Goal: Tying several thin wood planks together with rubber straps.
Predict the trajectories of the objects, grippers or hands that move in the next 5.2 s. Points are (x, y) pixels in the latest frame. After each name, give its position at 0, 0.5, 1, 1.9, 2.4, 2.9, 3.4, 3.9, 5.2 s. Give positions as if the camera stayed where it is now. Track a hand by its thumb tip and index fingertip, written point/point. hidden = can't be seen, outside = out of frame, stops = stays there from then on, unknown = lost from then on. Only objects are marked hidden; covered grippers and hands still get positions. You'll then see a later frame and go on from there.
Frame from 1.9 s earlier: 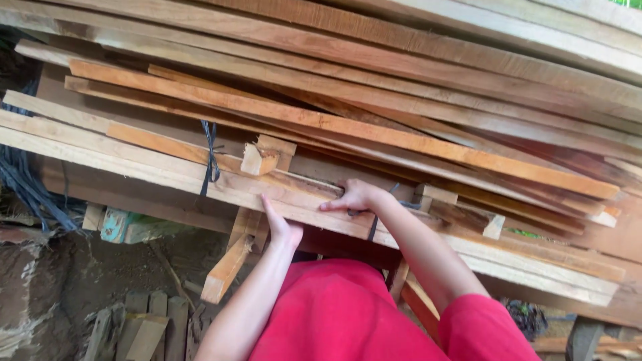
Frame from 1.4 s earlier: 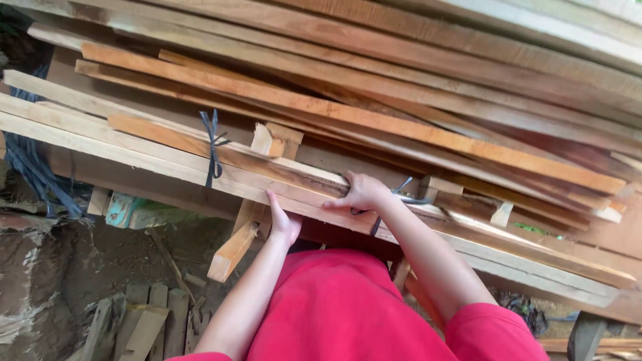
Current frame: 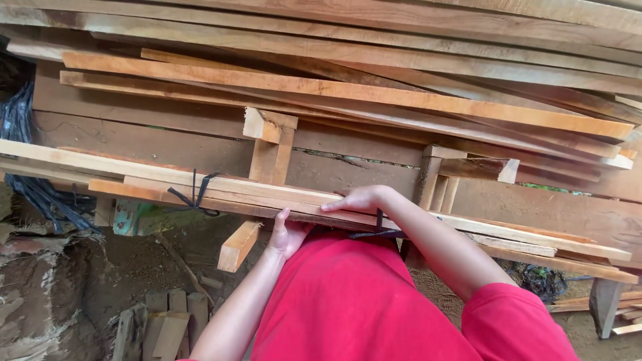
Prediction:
bundle of thin wood planks tied with black rubber straps: (296, 204) (305, 208) (304, 207) (307, 191) (306, 176) (306, 177) (308, 176) (309, 181) (312, 182)
left hand: (286, 206)/(301, 197) (290, 199)/(300, 201) (289, 199)/(302, 201) (291, 194)/(300, 196) (290, 170)/(297, 168) (271, 169)/(285, 167) (271, 171)/(287, 170) (269, 173)/(284, 173) (267, 179)/(281, 178)
right hand: (322, 210)/(337, 197) (347, 239)/(353, 201) (353, 239)/(355, 203) (357, 216)/(363, 184) (353, 187)/(360, 163) (357, 217)/(361, 158) (362, 214)/(363, 162) (379, 216)/(368, 170) (389, 208)/(398, 177)

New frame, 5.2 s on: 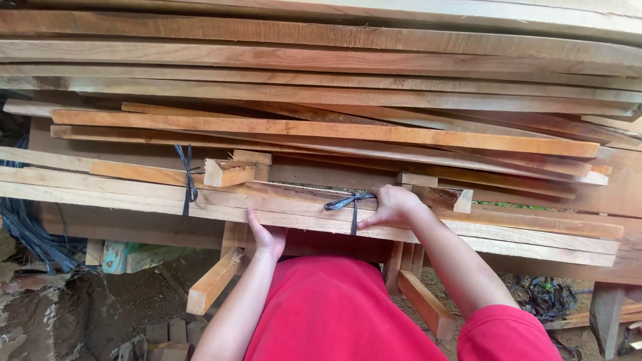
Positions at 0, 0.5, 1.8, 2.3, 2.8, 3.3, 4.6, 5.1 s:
bundle of thin wood planks tied with black rubber straps: (288, 207) (281, 205) (409, 270) (632, 291) outside outside outside outside
left hand: (244, 206)/(262, 204) (243, 207)/(259, 203) (382, 269)/(378, 237) outside/(603, 268) outside outside outside outside
right hand: (360, 229)/(372, 198) (357, 214)/(373, 207) (534, 342)/(526, 318) outside outside outside outside (628, 287)/outside

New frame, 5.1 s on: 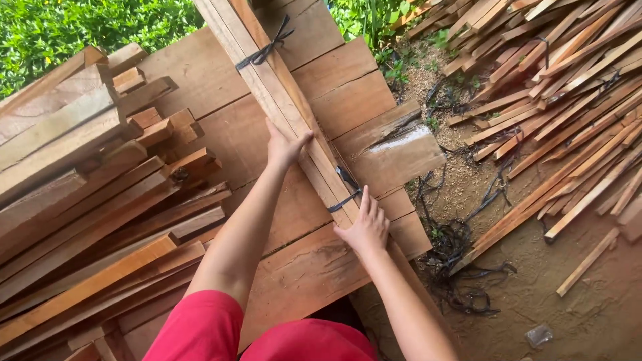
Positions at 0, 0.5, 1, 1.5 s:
left hand: (315, 132)/(268, 118) (314, 140)/(270, 125) (333, 146)/(296, 117) (330, 141)/(298, 115)

